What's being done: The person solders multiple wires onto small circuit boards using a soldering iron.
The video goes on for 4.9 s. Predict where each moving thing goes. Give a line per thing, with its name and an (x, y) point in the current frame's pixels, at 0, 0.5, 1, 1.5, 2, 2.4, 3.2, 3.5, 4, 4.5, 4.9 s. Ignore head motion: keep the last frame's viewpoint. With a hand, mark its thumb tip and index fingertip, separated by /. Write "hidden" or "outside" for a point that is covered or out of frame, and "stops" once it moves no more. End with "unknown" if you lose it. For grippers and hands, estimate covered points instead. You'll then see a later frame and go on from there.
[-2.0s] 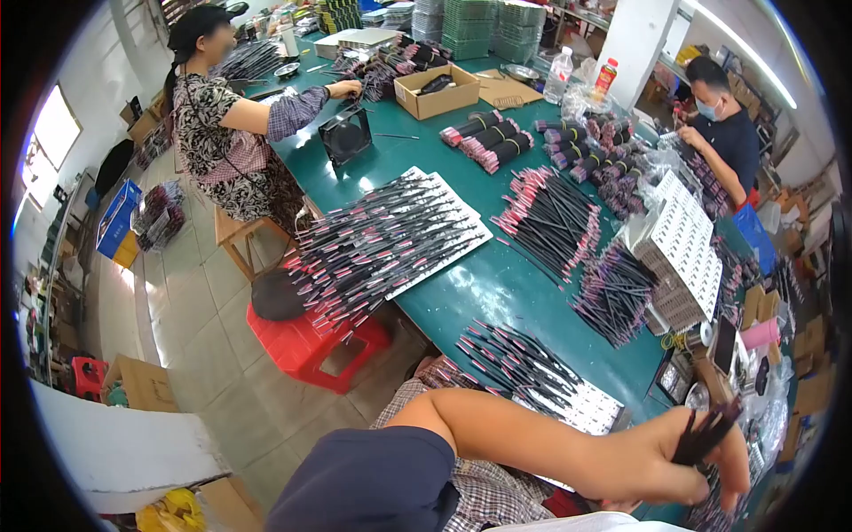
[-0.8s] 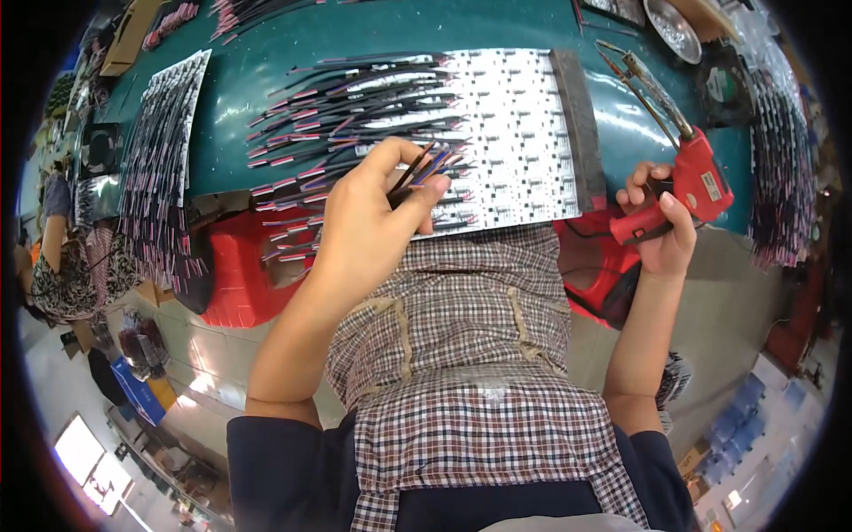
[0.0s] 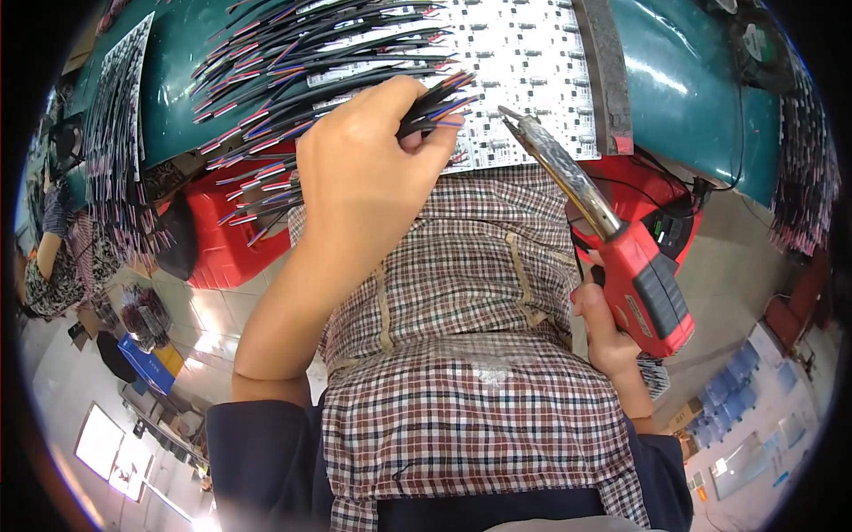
red soldering gun: (627, 255) (603, 233) (600, 233) (611, 245) (620, 250) (614, 251) (637, 259) (643, 279) (611, 274) (605, 266) (613, 274)
bunch of black wires with blue and orange tips: (426, 110) (435, 105) (440, 106) (450, 105) (458, 104) (452, 92) (442, 76) (424, 81) (461, 139) stops
left hand: (446, 123)/(422, 112) (453, 118)/(430, 106) (456, 121)/(432, 104) (455, 121)/(434, 110) (459, 116)/(434, 113) (454, 119)/(436, 112) (449, 94)/(441, 82) (429, 89)/(422, 67) (464, 149)/(446, 138) stops
right hand: (579, 292)/(588, 262) (565, 268)/(570, 254) (556, 273)/(565, 256) (561, 281)/(570, 267) (565, 288)/(574, 274) (563, 289)/(570, 276) (587, 283)/(591, 279) (589, 305)/(595, 293) (563, 306)/(573, 290) (561, 299)/(569, 284) (566, 306)/(574, 292)

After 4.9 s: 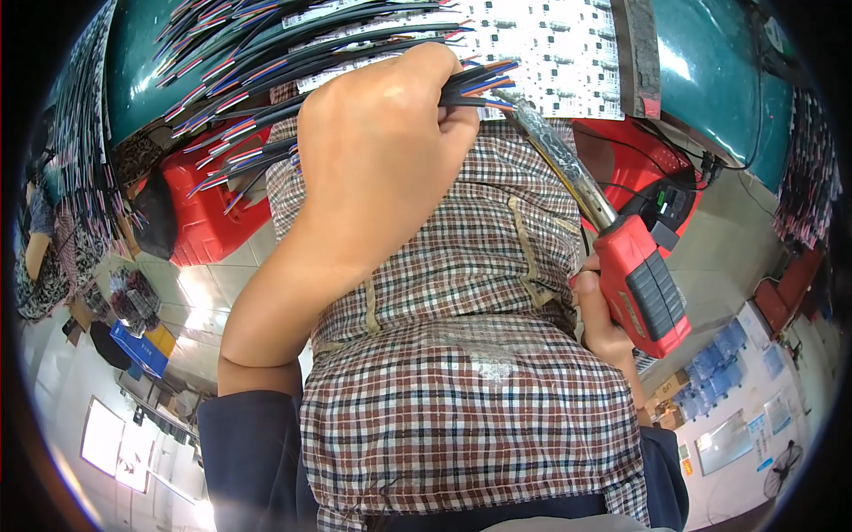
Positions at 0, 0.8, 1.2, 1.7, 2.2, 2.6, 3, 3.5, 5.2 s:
red soldering gun: (623, 247) (639, 245) (672, 240) (682, 234) (674, 217) (679, 221) (693, 215) (709, 214) (716, 64)
bunch of black wires with blue and orange tips: (465, 85) (481, 85) outside hidden hidden hidden hidden hidden hidden
left hand: (461, 98)/(444, 83) (460, 102)/(454, 77) outside unknown
right hand: (572, 279)/(581, 265) (590, 272)/(595, 261) (626, 255)/(631, 239) (642, 250)/(643, 240) (634, 235)/(633, 224) (640, 239)/(641, 227) (654, 230)/(652, 220) (665, 226)/(666, 213) (688, 117)/(694, 92)

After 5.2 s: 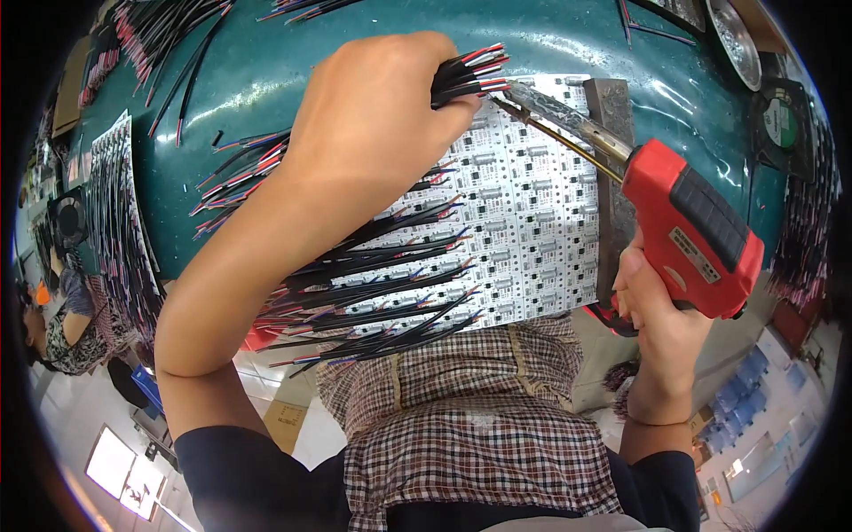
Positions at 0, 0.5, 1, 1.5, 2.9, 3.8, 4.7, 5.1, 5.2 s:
red soldering gun: (662, 193) (682, 213) (669, 221) (680, 231) (703, 257) (691, 259) (662, 242) (669, 246) (670, 248)
bunch of black wires with red and white tips: (455, 80) (462, 79) (464, 66) (465, 58) (382, 16) (461, 119) (464, 118) (464, 109) (460, 104)
left hand: (468, 101)/(429, 77) (470, 96)/(433, 78) (482, 105)/(447, 91) (476, 97)/(454, 89) (446, 9)/(397, 22) (473, 119)/(450, 95) (477, 130)/(443, 108) (476, 129)/(444, 103) (476, 125)/(446, 98)
right hand: (627, 254)/(639, 223) (639, 269)/(658, 234) (627, 279)/(643, 251) (630, 284)/(649, 254) (647, 295)/(653, 282) (636, 302)/(651, 275) (611, 299)/(629, 266) (615, 301)/(630, 274) (615, 304)/(630, 275)

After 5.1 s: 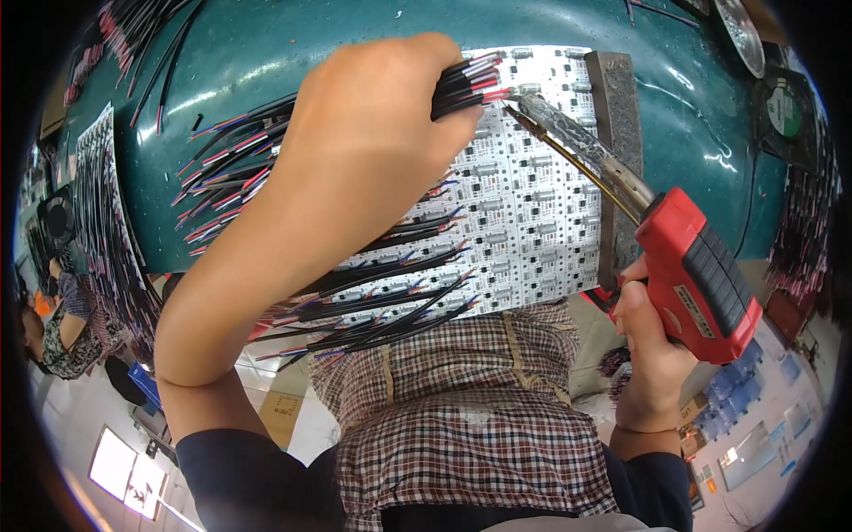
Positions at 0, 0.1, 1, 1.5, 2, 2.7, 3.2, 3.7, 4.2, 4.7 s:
red soldering gun: (672, 235) (673, 238) (671, 243) (664, 247) (687, 252) (674, 261) (653, 257) (664, 259) (652, 261) (653, 264)
bunch of black wires with red and white tips: (455, 88) (451, 83) (455, 75) (457, 75) (458, 78) (456, 116) (466, 117) (466, 112) (465, 104) (467, 98)
left hand: (469, 109)/(433, 82) (469, 105)/(436, 77) (476, 108)/(438, 90) (476, 115)/(429, 93) (472, 103)/(434, 73) (473, 129)/(443, 105) (474, 139)/(449, 109) (473, 136)/(446, 104) (471, 137)/(442, 108) (471, 137)/(441, 112)
right hand: (616, 292)/(632, 263) (615, 295)/(631, 264) (622, 294)/(640, 266) (612, 303)/(626, 273) (622, 299)/(635, 272) (624, 307)/(636, 282) (603, 310)/(618, 276) (613, 307)/(629, 280) stops

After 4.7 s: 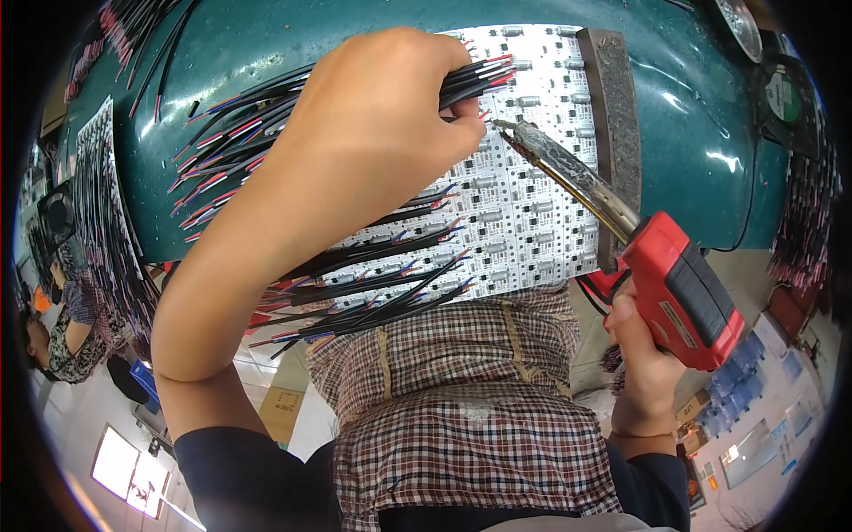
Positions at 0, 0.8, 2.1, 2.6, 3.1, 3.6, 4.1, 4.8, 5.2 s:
red soldering gun: (658, 253) (675, 264) (647, 275) (643, 268) (647, 267) (655, 270) (646, 273) (649, 275) (658, 280)
bunch of black wires with red and white tips: (463, 82) (464, 78) (462, 143) (466, 145) (467, 145) (468, 147) (467, 139) (466, 132) (469, 132)
left hand: (467, 121)/(437, 97) (469, 115)/(439, 91) (468, 147)/(443, 131) (469, 148)/(448, 131) (469, 150)/(449, 132) (466, 150)/(447, 132) (474, 146)/(445, 130) stops
right hand: (615, 300)/(632, 272) (619, 306)/(636, 275) (593, 324)/(607, 291) (593, 319)/(607, 289) (602, 312)/(611, 292) (610, 312)/(623, 289) (605, 315)/(613, 295) (604, 320)/(611, 305) (609, 319)/(616, 316)

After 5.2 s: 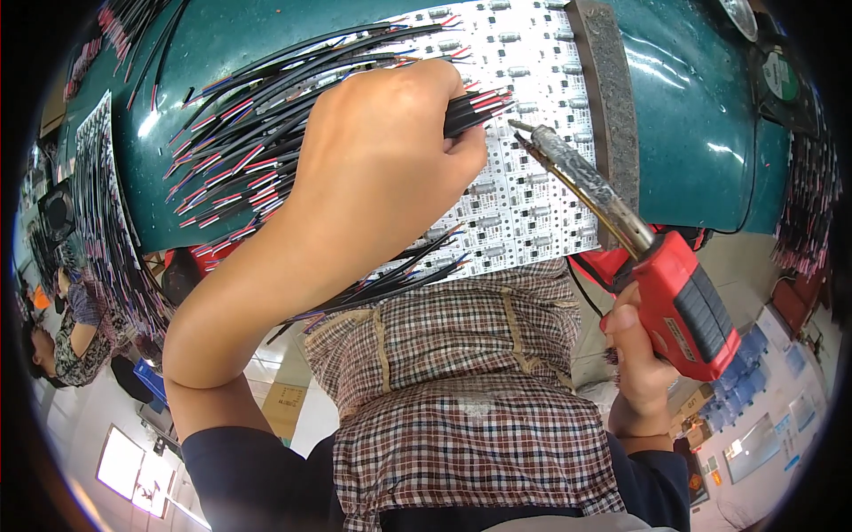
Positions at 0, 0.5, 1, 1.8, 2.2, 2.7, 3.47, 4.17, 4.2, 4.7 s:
red soldering gun: (664, 267) (680, 270) (668, 276) (635, 272) (630, 266) (639, 273) (642, 277) (629, 282) (633, 281) (653, 281)
bunch of black wires with red and white tips: (465, 113) (450, 94) (445, 138) (454, 145) (457, 144) (455, 139) (457, 136) (457, 129) (456, 128) (450, 126)
left hand: (469, 128)/(441, 110) (458, 108)/(434, 100) (460, 139)/(432, 129) (459, 155)/(437, 144) (458, 156)/(439, 145) (454, 156)/(439, 143) (454, 156)/(441, 143) (458, 155)/(442, 140) (458, 155)/(442, 140) (464, 142)/(442, 130)
right hand: (615, 308)/(622, 305) (626, 304)/(637, 290) (619, 313)/(626, 304) (586, 318)/(596, 292) (584, 314)/(594, 291) (600, 311)/(605, 303) (590, 324)/(602, 297) (584, 328)/(592, 308) (584, 329)/(593, 308) (604, 317)/(612, 296)

